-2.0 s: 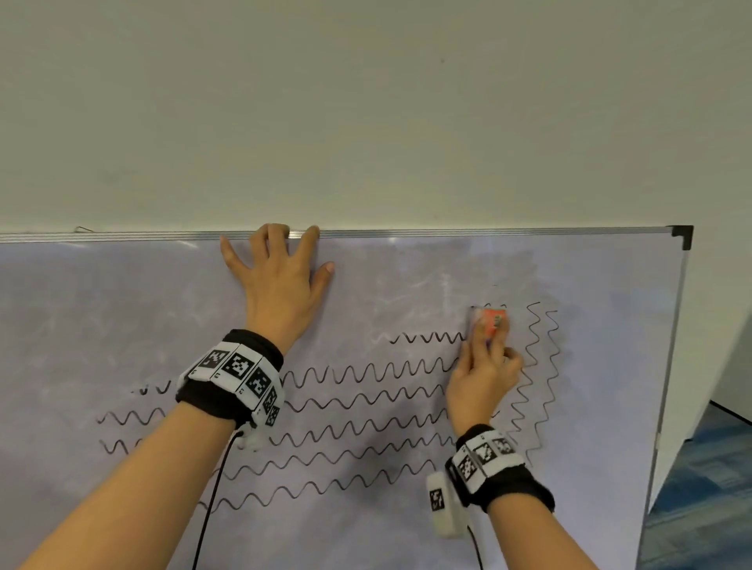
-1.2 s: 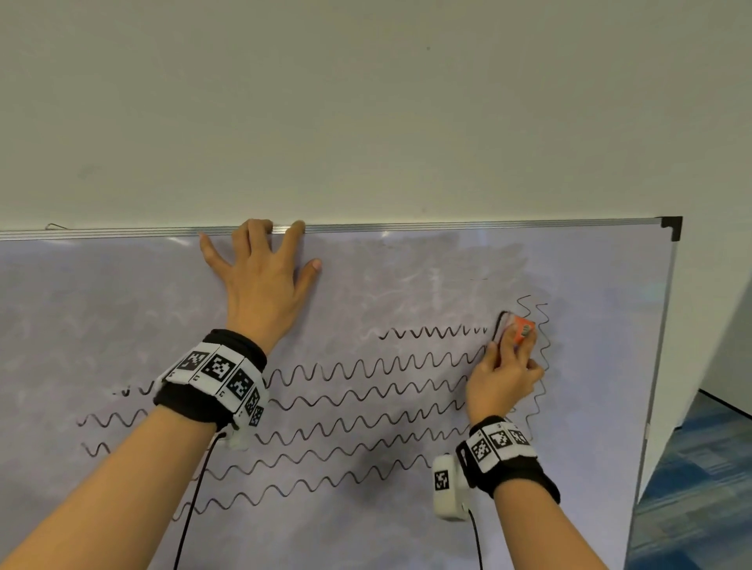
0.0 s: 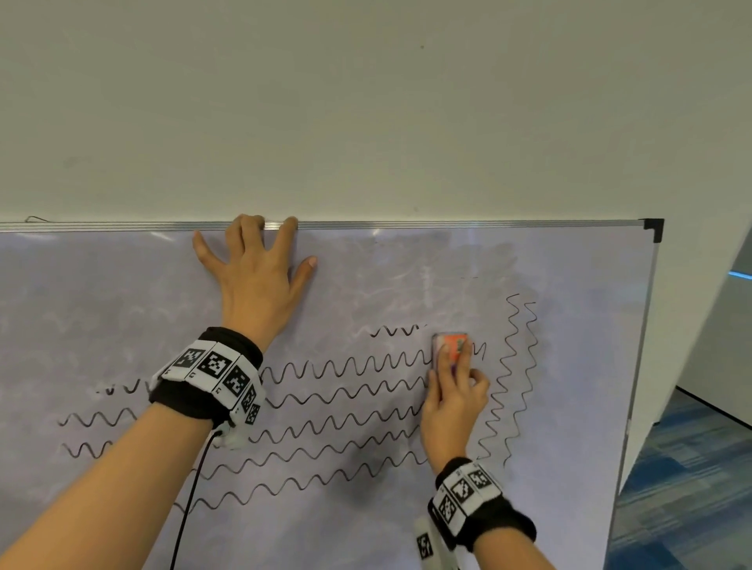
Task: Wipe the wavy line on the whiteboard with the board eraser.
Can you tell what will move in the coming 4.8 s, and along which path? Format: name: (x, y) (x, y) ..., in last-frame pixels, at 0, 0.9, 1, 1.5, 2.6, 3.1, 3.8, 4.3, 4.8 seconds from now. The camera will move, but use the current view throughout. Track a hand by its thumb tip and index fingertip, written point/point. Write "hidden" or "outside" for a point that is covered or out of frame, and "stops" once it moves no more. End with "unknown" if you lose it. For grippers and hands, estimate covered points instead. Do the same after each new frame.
orange and purple board eraser: (451, 353) (374, 351) (380, 346) (406, 343) (541, 316) (532, 331) (525, 349) (528, 361) (517, 373)
left hand: (306, 256)/(286, 226) (308, 257)/(286, 225) (305, 257)/(284, 225) (304, 257)/(284, 223) (366, 254)/(346, 225) stops
right hand: (435, 369)/(445, 340) (370, 390)/(367, 342) (380, 388)/(374, 341) (398, 377)/(400, 336) (521, 325)/(539, 305) (510, 342)/(533, 321) (506, 355)/(535, 339) (511, 367)/(536, 354) (499, 378)/(525, 362)

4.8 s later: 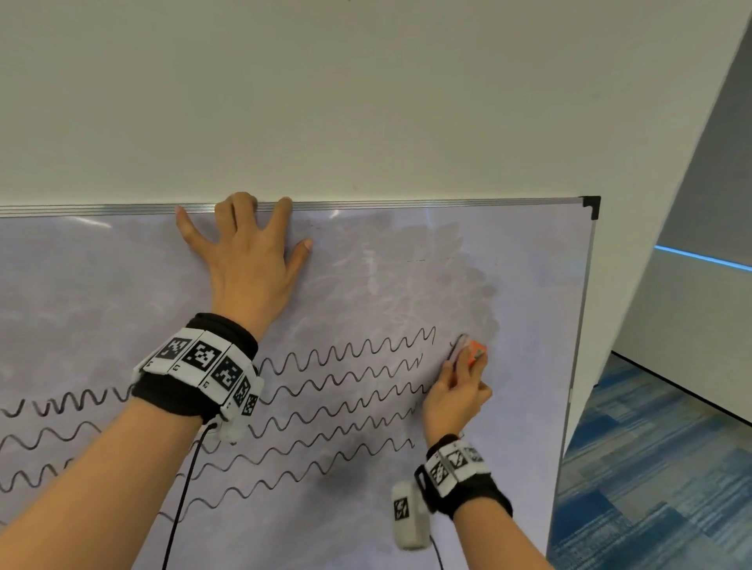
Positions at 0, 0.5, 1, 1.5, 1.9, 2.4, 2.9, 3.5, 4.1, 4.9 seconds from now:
orange and purple board eraser: (466, 355) (466, 363) (475, 364) (465, 371) (479, 391) (465, 404) (455, 398) (435, 413) (447, 413) (450, 463)
right hand: (449, 362)/(474, 344) (450, 371)/(471, 353) (460, 368)/(485, 357) (447, 377)/(470, 361) (470, 395)/(493, 393) (453, 403)/(477, 399) (436, 398)/(462, 392) (421, 418)/(447, 407) (429, 421)/(450, 414) (442, 452)/(454, 456)

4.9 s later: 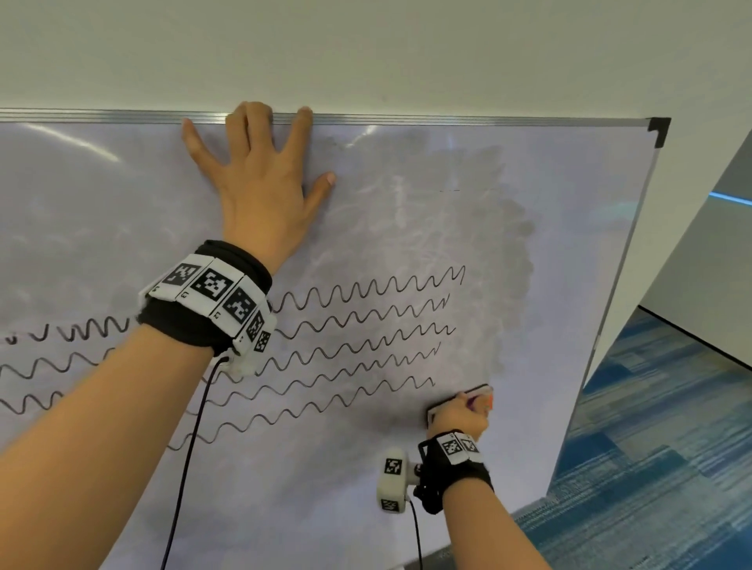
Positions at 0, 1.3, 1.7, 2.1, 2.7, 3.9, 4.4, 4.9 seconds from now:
orange and purple board eraser: (469, 402) (472, 293) (442, 318) (433, 320) (432, 307) (455, 349) (436, 361) (431, 377)
right hand: (462, 392)/(473, 396) (452, 311)/(469, 283) (434, 345)/(433, 312) (430, 348)/(427, 312) (427, 335)/(424, 301) (432, 362)/(452, 339) (417, 370)/(439, 365) (413, 384)/(431, 380)

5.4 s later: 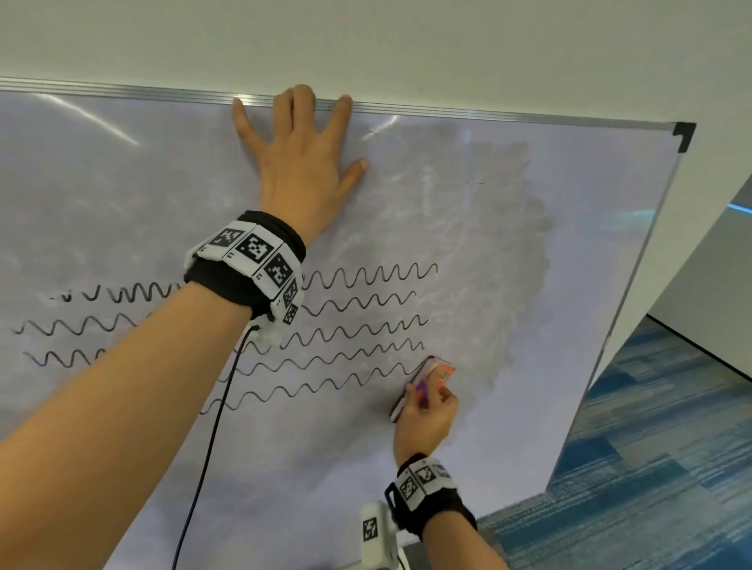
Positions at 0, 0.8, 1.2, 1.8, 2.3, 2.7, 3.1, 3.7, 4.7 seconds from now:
orange and purple board eraser: (429, 380) (449, 318) (437, 329) (460, 264) (442, 262) (443, 274) (442, 292) (455, 321) (443, 355)
right hand: (413, 385)/(428, 379) (437, 342)/(448, 319) (437, 351)/(429, 323) (447, 291)/(453, 260) (437, 291)/(436, 251) (434, 300)/(439, 263) (431, 321)/(434, 286) (439, 343)/(448, 321) (438, 378)/(434, 351)

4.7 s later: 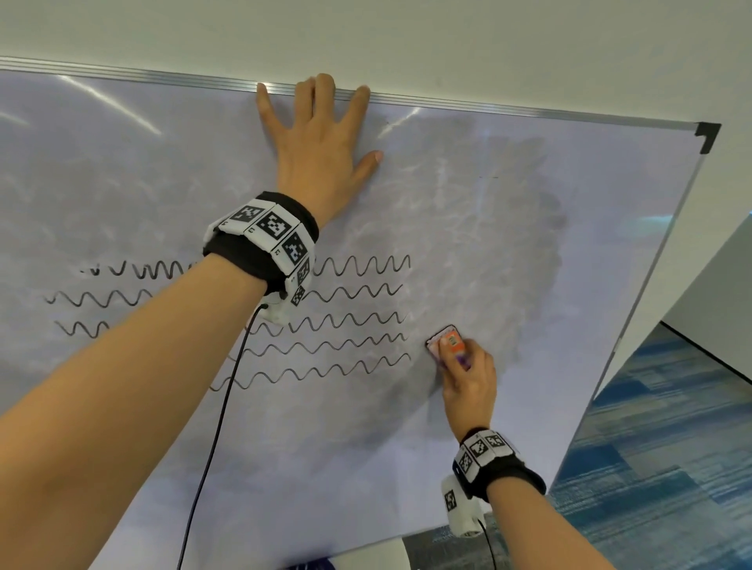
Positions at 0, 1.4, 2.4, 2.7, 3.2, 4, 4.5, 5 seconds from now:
orange and purple board eraser: (450, 348) (431, 307) (430, 359) (427, 294) (421, 264) (414, 248) (400, 254) (383, 262)
left hand: (374, 151)/(354, 94) (373, 148)/(354, 92) (372, 149)/(354, 93) (371, 149)/(353, 91) (339, 132)/(313, 79) (246, 119)/(219, 82) (245, 121)/(219, 82) (245, 127)/(218, 81)
right hand: (444, 371)/(441, 344) (432, 336)/(422, 303) (443, 384)/(421, 356) (424, 316)/(422, 283) (425, 298)/(411, 256) (420, 284)/(406, 243) (406, 293)/(391, 250) (395, 305)/(376, 258)

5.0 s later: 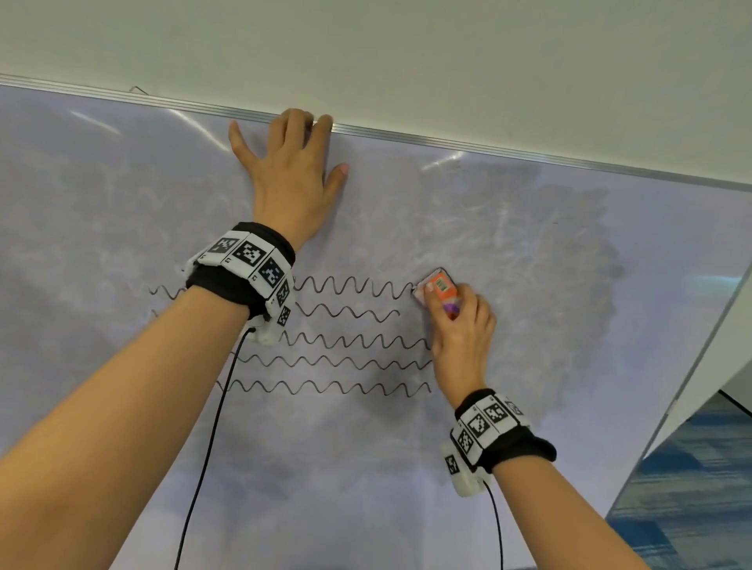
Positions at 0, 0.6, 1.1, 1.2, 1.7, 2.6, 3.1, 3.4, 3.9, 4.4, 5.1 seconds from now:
orange and purple board eraser: (438, 291) (426, 275) (413, 274) (399, 292) (403, 289) (429, 331) (448, 339) (433, 370) (441, 376) (425, 365) (392, 385)
right hand: (445, 334)/(432, 287) (432, 310)/(419, 267) (425, 318)/(408, 271) (417, 332)/(393, 288) (413, 324)/(399, 282) (437, 359)/(420, 326) (452, 365)/(439, 335) (442, 396)/(426, 364) (459, 404)/(436, 371) (442, 395)/(417, 361) (411, 409)/(384, 380)

